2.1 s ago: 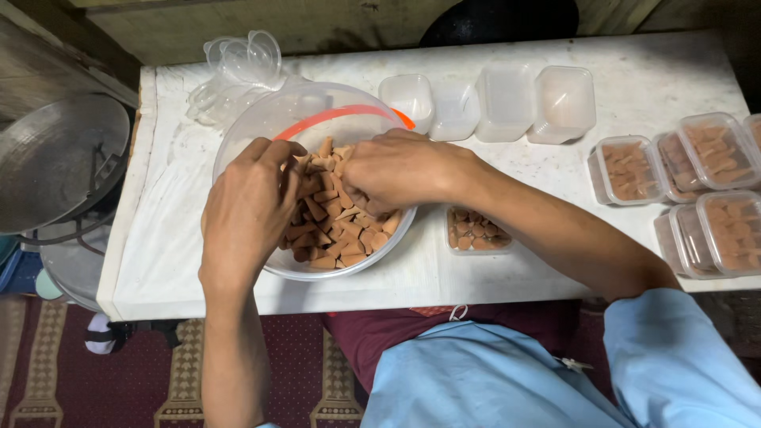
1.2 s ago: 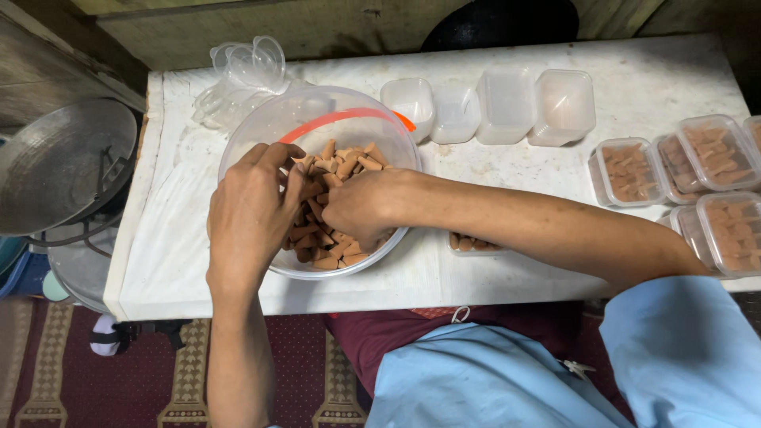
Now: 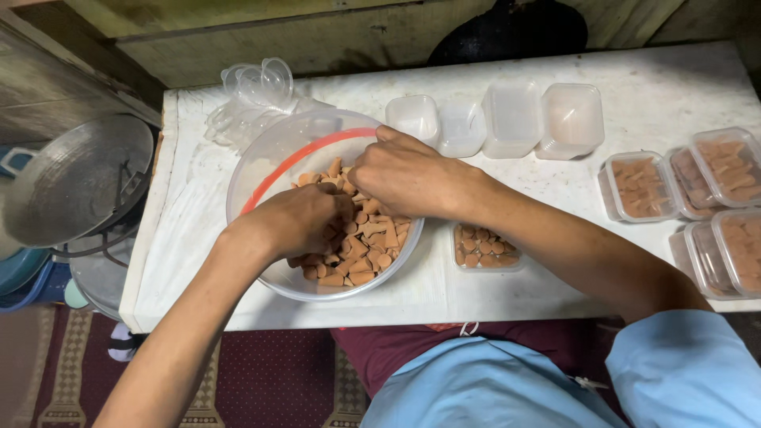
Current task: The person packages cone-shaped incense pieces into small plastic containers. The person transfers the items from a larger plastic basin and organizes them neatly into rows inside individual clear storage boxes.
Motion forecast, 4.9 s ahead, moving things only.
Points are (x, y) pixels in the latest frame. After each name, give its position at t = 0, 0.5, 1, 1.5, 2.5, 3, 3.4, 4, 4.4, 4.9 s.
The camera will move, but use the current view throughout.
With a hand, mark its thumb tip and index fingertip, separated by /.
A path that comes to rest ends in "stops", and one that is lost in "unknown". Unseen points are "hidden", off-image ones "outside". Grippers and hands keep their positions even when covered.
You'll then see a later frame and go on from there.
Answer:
brown incense cone: hidden hidden hidden (342, 210) (340, 217) (371, 203) hidden hidden hidden hidden
brown incense cone: hidden hidden hidden hidden hidden (433, 179) (532, 241) (538, 244) (539, 240) (526, 240)
left hand: (316, 257)/(340, 229) (356, 228)/(351, 202) (340, 215)/(333, 207) (331, 213)/(335, 207) (334, 228)/(326, 237) (362, 213)/(357, 203) (511, 279)/(496, 275) (498, 255)/(510, 255) (514, 259)/(510, 254) (507, 266)/(509, 260)
right hand: (391, 201)/(381, 195) (395, 205)/(384, 194) (397, 204)/(383, 192) (393, 200)/(383, 194) (369, 206)/(390, 202) (431, 170)/(423, 150) (532, 244)/(519, 231) (541, 246)/(530, 235) (543, 245)/(535, 231) (537, 256)/(528, 244)

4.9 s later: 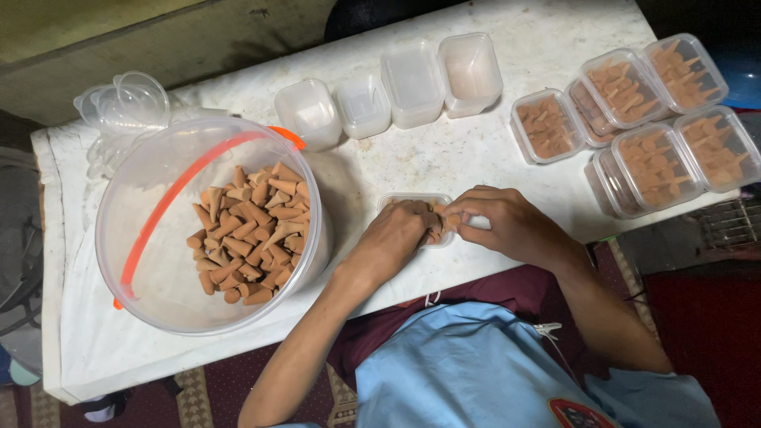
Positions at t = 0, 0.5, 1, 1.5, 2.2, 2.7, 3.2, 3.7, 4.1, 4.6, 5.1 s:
brown incense cone: (442, 212) (442, 212) (442, 214) (442, 214) (443, 214) (447, 220) (445, 227) (444, 235) hidden hidden hidden
left hand: (434, 240)/(437, 233) (425, 240)/(427, 230) (422, 233)/(426, 238) (429, 243)/(427, 239) (438, 244)/(430, 244) (437, 238)/(431, 235) (433, 239)/(437, 238) (438, 237)/(439, 232) (422, 220)/(434, 218) (391, 231)/(396, 220) (423, 253)/(420, 236)
right hand: (455, 225)/(445, 215) (453, 219)/(443, 212) (452, 218)/(445, 212) (450, 219)/(443, 212) (450, 219)/(441, 210) (455, 220)/(446, 212) (453, 228)/(441, 221) (450, 239)/(447, 243) (430, 237)/(437, 250) (438, 235)/(438, 242) (431, 239)/(431, 236)

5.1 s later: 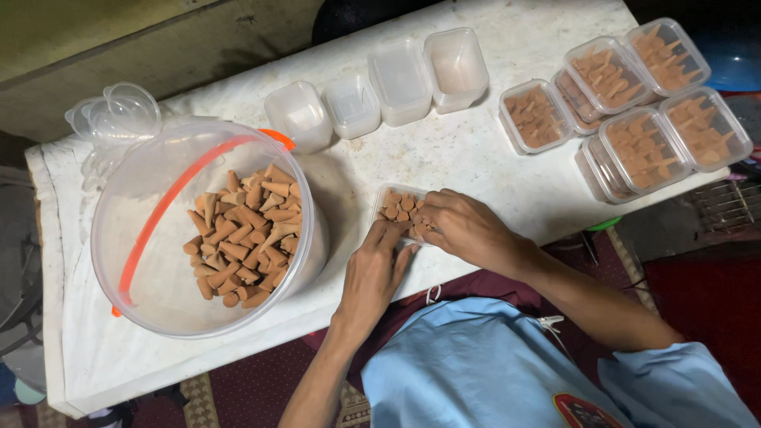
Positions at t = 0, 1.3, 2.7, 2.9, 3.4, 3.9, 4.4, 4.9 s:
left hand: (416, 246)/(412, 230) (416, 248)/(418, 240) (407, 253)/(402, 248) (396, 250)/(398, 239) (392, 252)/(401, 235) (408, 269)/(406, 251) (403, 253)/(400, 223) (396, 237)/(404, 204)
right hand: (423, 232)/(423, 229) (430, 242)/(429, 242) (436, 228)/(434, 230) (435, 226)/(429, 227) (418, 237)/(417, 235) (422, 241)/(423, 240) (421, 230)/(410, 226) (429, 219)/(407, 218)

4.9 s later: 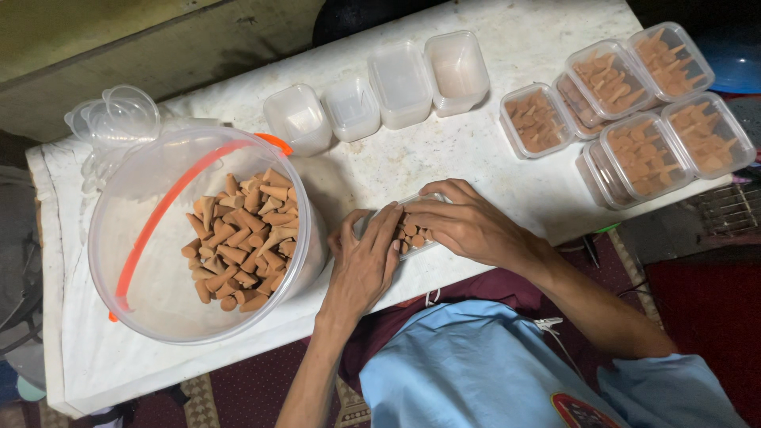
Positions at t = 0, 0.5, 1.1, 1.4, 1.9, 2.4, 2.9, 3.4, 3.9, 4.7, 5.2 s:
left hand: (394, 241)/(402, 208) (395, 243)/(405, 215) (403, 243)/(406, 218) (401, 255)/(402, 239) (405, 265)/(405, 252) (415, 268)/(415, 250) (401, 267)/(404, 245) (401, 262)/(397, 233) (392, 252)/(398, 242) (401, 245)/(401, 237) (400, 231)/(404, 228)
right hand: (427, 224)/(405, 222) (441, 214)/(408, 201) (441, 215)/(424, 198) (442, 216)/(429, 207) (443, 223)/(432, 214) (429, 233)/(421, 226) (421, 230)/(411, 231) (420, 224)/(404, 222) (435, 221)/(420, 213) (442, 224)/(425, 211) (423, 221)/(431, 225)

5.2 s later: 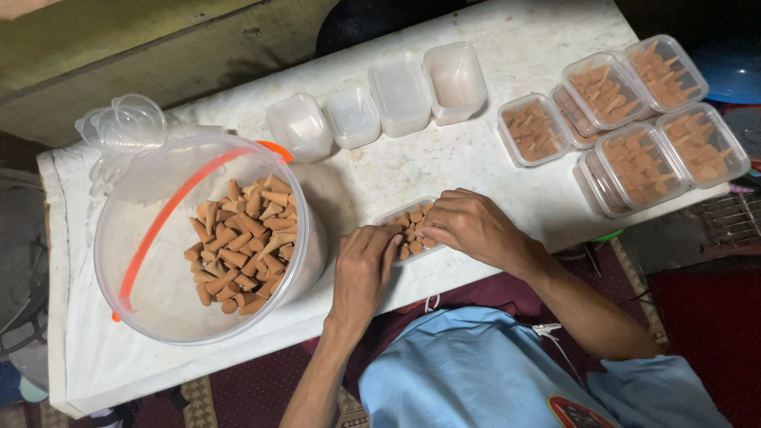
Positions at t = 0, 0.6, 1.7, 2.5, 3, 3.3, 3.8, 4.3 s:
clear rectangular plastic lid: (398, 86) (398, 86) (398, 86) (397, 86) (403, 120) (413, 178) (414, 226) (414, 228)
left hand: (398, 238)/(403, 235) (419, 258)/(403, 222) (392, 192)/(395, 176) (390, 163)/(386, 128) (362, 136)/(358, 128) (367, 165)/(366, 186) (372, 215)/(365, 236) (377, 208)/(372, 238)
right hand: (421, 228)/(429, 232) (423, 216)/(415, 218) (410, 146)/(409, 145) (397, 117)/(402, 123) (449, 97)/(451, 87) (429, 146)/(421, 145) (426, 195)/(424, 196) (417, 202)/(420, 203)

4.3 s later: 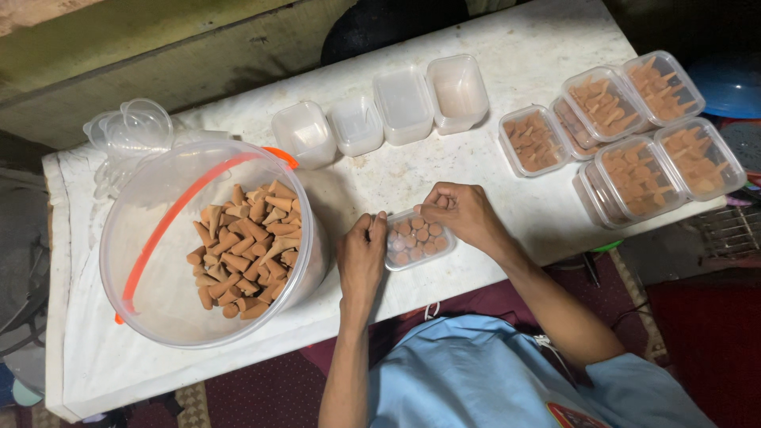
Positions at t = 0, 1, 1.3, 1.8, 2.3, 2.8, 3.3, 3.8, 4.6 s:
small clear box of incense cones: (417, 239) (413, 233) (409, 231) (411, 229) (409, 228) (407, 225) (408, 225) stops
clear rectangular plastic lid: (417, 235) (412, 229) (408, 227) (410, 226) (410, 225) (407, 222) (408, 222) (411, 224) (414, 222)
left hand: (381, 215)/(375, 244) (364, 212)/(369, 241) (368, 227)/(367, 213) (380, 237)/(372, 214) (409, 261)/(373, 214) (413, 257)/(370, 207) (419, 246)/(370, 209) (378, 227)/(374, 208) (388, 198)/(381, 221)
right hand: (420, 210)/(423, 210) (438, 201)/(434, 210) (443, 213)/(431, 195) (438, 216)/(425, 185) (428, 242)/(432, 221) (416, 254)/(424, 190) (437, 241)/(430, 190) (433, 208)/(426, 193) (428, 197)/(426, 186)

